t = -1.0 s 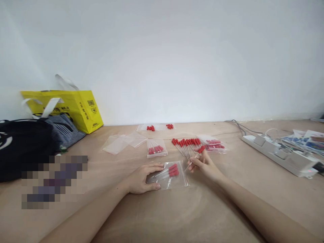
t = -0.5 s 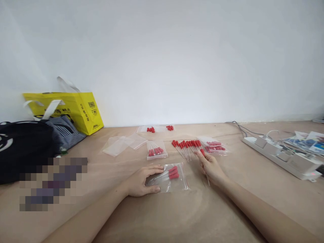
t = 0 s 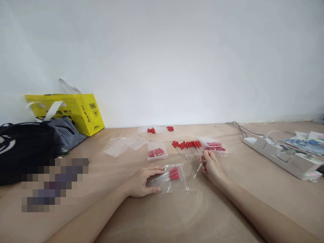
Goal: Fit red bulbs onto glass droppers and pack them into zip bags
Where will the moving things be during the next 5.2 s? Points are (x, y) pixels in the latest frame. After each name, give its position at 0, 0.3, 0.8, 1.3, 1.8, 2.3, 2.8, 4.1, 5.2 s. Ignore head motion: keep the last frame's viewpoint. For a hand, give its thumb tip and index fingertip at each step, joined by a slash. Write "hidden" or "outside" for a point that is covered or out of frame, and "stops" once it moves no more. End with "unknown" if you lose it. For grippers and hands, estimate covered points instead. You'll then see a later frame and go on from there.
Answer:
glass dropper with red bulb: (200, 166) (195, 164) (184, 173) (173, 181) (169, 179) (167, 181) (168, 182) hidden hidden
glass dropper with red bulb: hidden hidden hidden hidden hidden hidden (200, 149) (178, 179) (169, 184)
right hand: (204, 149)/(203, 155) (200, 152)/(201, 157) (189, 160)/(192, 162) (183, 182)/(185, 178) (180, 173)/(183, 177) (189, 154)/(188, 153) (189, 151)/(187, 147) (189, 176)/(183, 173) (180, 185)/(184, 185)

